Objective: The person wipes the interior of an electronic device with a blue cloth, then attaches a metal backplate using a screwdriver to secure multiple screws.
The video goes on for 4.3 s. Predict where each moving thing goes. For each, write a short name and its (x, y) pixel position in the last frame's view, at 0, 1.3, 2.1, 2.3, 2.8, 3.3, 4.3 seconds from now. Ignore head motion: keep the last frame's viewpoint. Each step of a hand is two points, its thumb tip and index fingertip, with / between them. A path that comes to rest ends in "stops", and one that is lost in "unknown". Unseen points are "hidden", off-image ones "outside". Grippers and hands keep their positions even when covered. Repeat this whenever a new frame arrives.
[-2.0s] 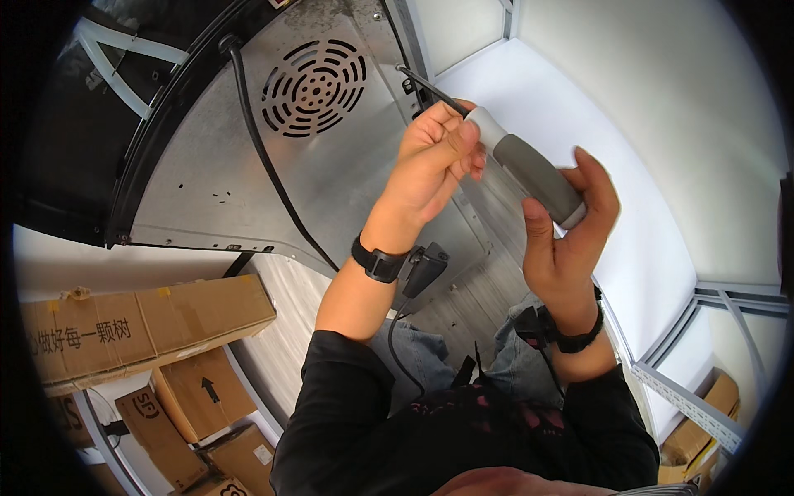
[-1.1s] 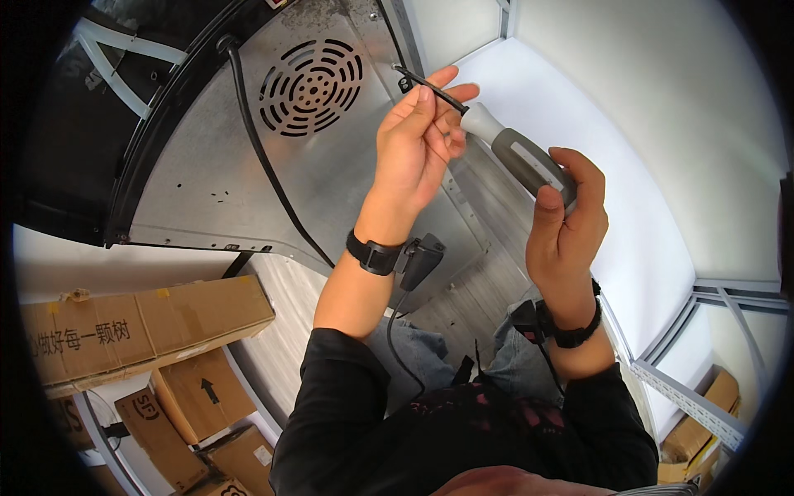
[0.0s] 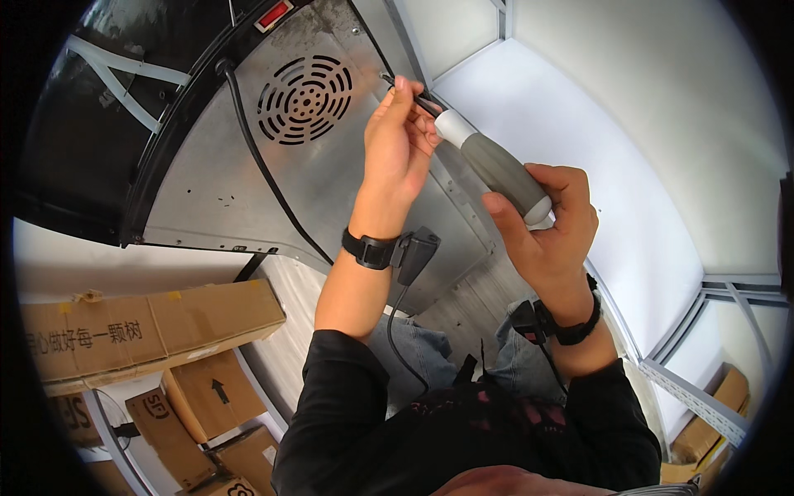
gray-handled screwdriver: (469, 141) (600, 212) (573, 228) (569, 226) (559, 173) (496, 175) (473, 175)
small metal screw: hidden hidden (532, 188) (525, 185) (479, 148) (416, 125) (403, 109)
left hand: (398, 82)/(419, 91) (550, 206)/(553, 196) (527, 184)/(533, 186) (519, 182)/(525, 184) (468, 144)/(480, 146) (408, 127)/(420, 122) (402, 117)/(418, 112)
right hand: (480, 201)/(531, 169) (606, 228)/(601, 227) (585, 245)/(586, 230) (582, 243)/(582, 227) (581, 197)/(583, 172) (531, 215)/(541, 183) (492, 219)/(506, 196)

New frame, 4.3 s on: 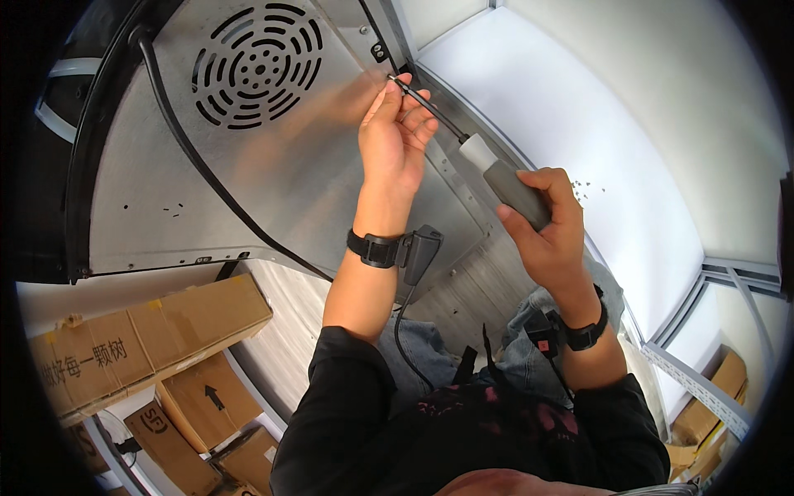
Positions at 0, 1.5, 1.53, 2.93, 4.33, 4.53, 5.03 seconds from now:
gray-handled screwdriver: (479, 154) (467, 160) (469, 157) (470, 151) (469, 151) (480, 156) (588, 133)
left hand: (389, 86)/(408, 79) (407, 89)/(424, 88) (407, 89)/(423, 88) (409, 88)/(423, 88) (410, 84)/(419, 97) (424, 88)/(427, 106) (544, 100)/(545, 104)
right hand: (504, 207)/(521, 180) (499, 207)/(521, 170) (498, 209)/(522, 171) (505, 201)/(537, 159) (520, 178)/(503, 213) (536, 181)/(514, 218) (618, 162)/(610, 154)

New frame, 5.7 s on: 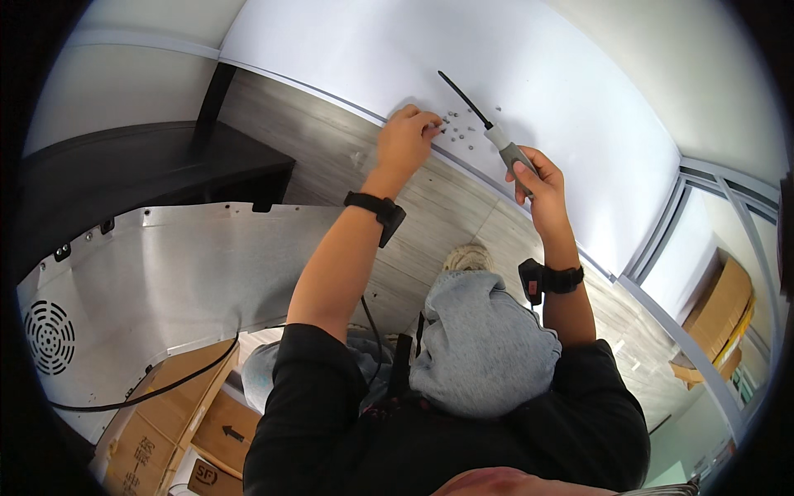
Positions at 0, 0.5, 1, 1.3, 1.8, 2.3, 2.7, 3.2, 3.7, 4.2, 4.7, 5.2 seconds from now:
gray-handled screwdriver: (499, 138) (467, 168) (406, 186) (370, 203) (309, 228) (158, 297) (246, 250) (254, 228) (241, 231) (236, 231) (239, 225) (242, 223)
small metal screw: hidden (370, 133) (288, 178) (257, 202) (225, 230) (125, 262) (181, 194) (182, 182) (169, 184) stops
left hand: (432, 129)/(435, 122) (363, 135)/(368, 128) (284, 181)/(278, 173) (256, 204)/(246, 201) (227, 232)/(219, 229) (125, 266)/(121, 261) (174, 197)/(182, 190) (178, 184)/(189, 171) (173, 187)/(175, 176) (173, 186)/(177, 172) stops
right hand: (516, 161)/(509, 152) (495, 192)/(492, 164) (447, 208)/(436, 176) (412, 216)/(400, 186) (342, 237)/(334, 207) (203, 340)/(187, 308) (286, 290)/(295, 255) (285, 269)/(289, 242) (271, 272)/(273, 247) (262, 274)/(264, 249) (270, 264)/(269, 231) (271, 246)/(288, 229)

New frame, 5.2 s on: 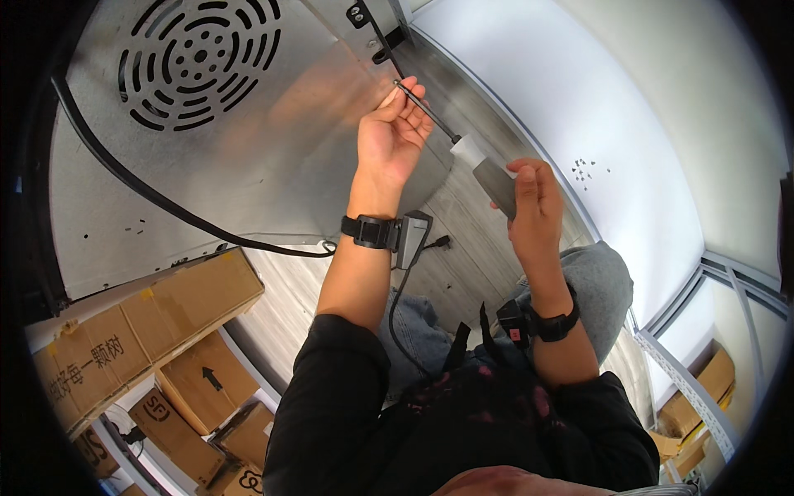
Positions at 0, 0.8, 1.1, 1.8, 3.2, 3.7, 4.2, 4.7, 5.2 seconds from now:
gray-handled screwdriver: (468, 151) (468, 150) (472, 144) (466, 151) (453, 154) (461, 150) (460, 155) (483, 149) (656, 87)
left hand: (397, 92)/(410, 79) (395, 92)/(410, 80) (395, 89)/(410, 79) (396, 91)/(411, 81) (400, 88)/(410, 85) (398, 92)/(408, 83) (398, 92)/(413, 80) (414, 100)/(423, 86) (511, 130)/(516, 122)
right hand: (506, 177)/(509, 174) (503, 195)/(534, 169) (498, 200)/(536, 165) (496, 197)/(527, 167) (483, 197)/(488, 176) (480, 196)/(497, 170) (502, 189)/(494, 179) (528, 185)/(513, 175) (696, 133)/(674, 119)

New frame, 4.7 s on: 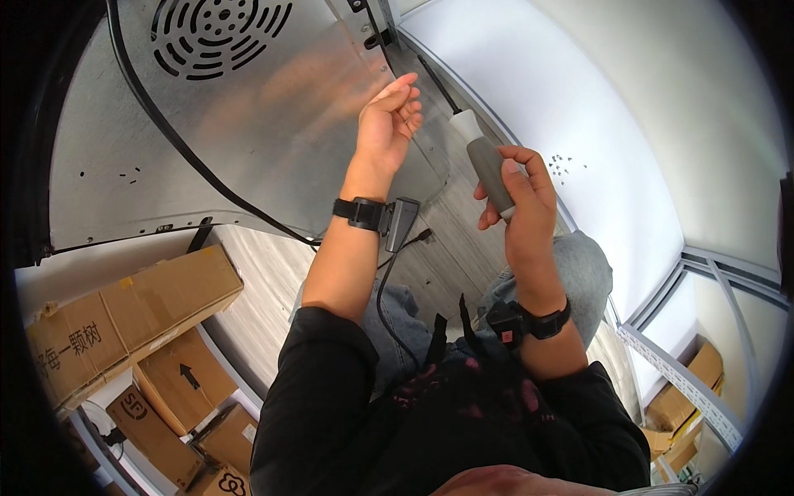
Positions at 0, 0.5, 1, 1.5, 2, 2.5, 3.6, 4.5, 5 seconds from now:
gray-handled screwdriver: (468, 128) (626, 71) (613, 155) (611, 173) (571, 172) (529, 143) (269, 289) (235, 289) (234, 289)
small metal screw: hidden hidden hidden hidden (498, 137) (422, 137) (243, 171) (223, 157) (167, 206)
left hand: (403, 89)/(412, 77) (493, 120)/(498, 113) (550, 171)/(553, 163) (548, 164)/(548, 161) (499, 129)/(508, 131) (413, 131)/(426, 129) (191, 215)/(202, 201) (183, 210)/(192, 194) (188, 208)/(197, 201)
right hand: (510, 159)/(495, 153) (666, 111)/(645, 101) (628, 181)/(621, 172) (624, 198)/(619, 190) (601, 184)/(593, 174) (575, 145)/(561, 135) (318, 344)/(303, 328) (271, 346)/(254, 336) (268, 363)/(268, 345)

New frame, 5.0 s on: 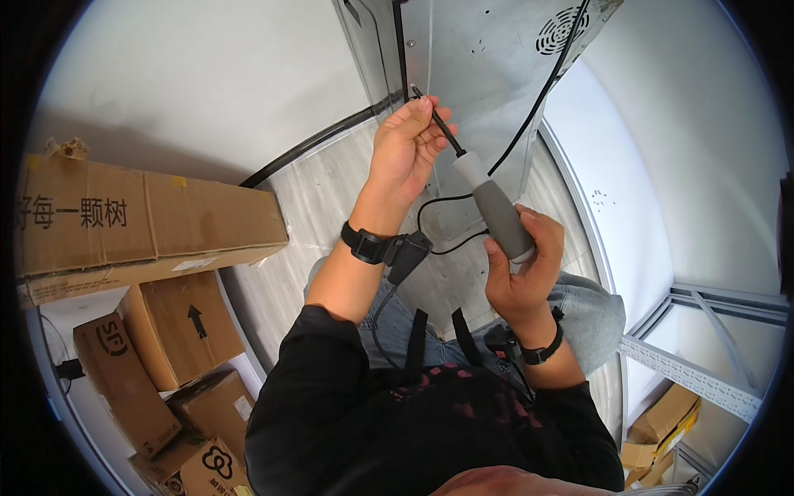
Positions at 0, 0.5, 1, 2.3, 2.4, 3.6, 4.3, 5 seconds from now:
gray-handled screwdriver: (474, 172) (470, 172) (473, 172) (477, 173) (478, 174) (634, 211) (613, 213) (589, 172)
small metal screw: hidden hidden hidden hidden hidden hidden (594, 168) (537, 145)
left hand: (418, 102)/(434, 101) (422, 109)/(442, 116) (431, 109)/(446, 113) (421, 107)/(429, 86) (422, 108)/(431, 87) (585, 192)/(587, 186) (592, 165)/(594, 168) (532, 143)/(538, 144)
right hand: (490, 239)/(525, 208) (486, 238)/(523, 207) (482, 238)/(520, 202) (515, 229)/(520, 204) (520, 228)/(524, 203) (634, 233)/(632, 224) (625, 237)/(623, 219) (614, 193)/(606, 174)

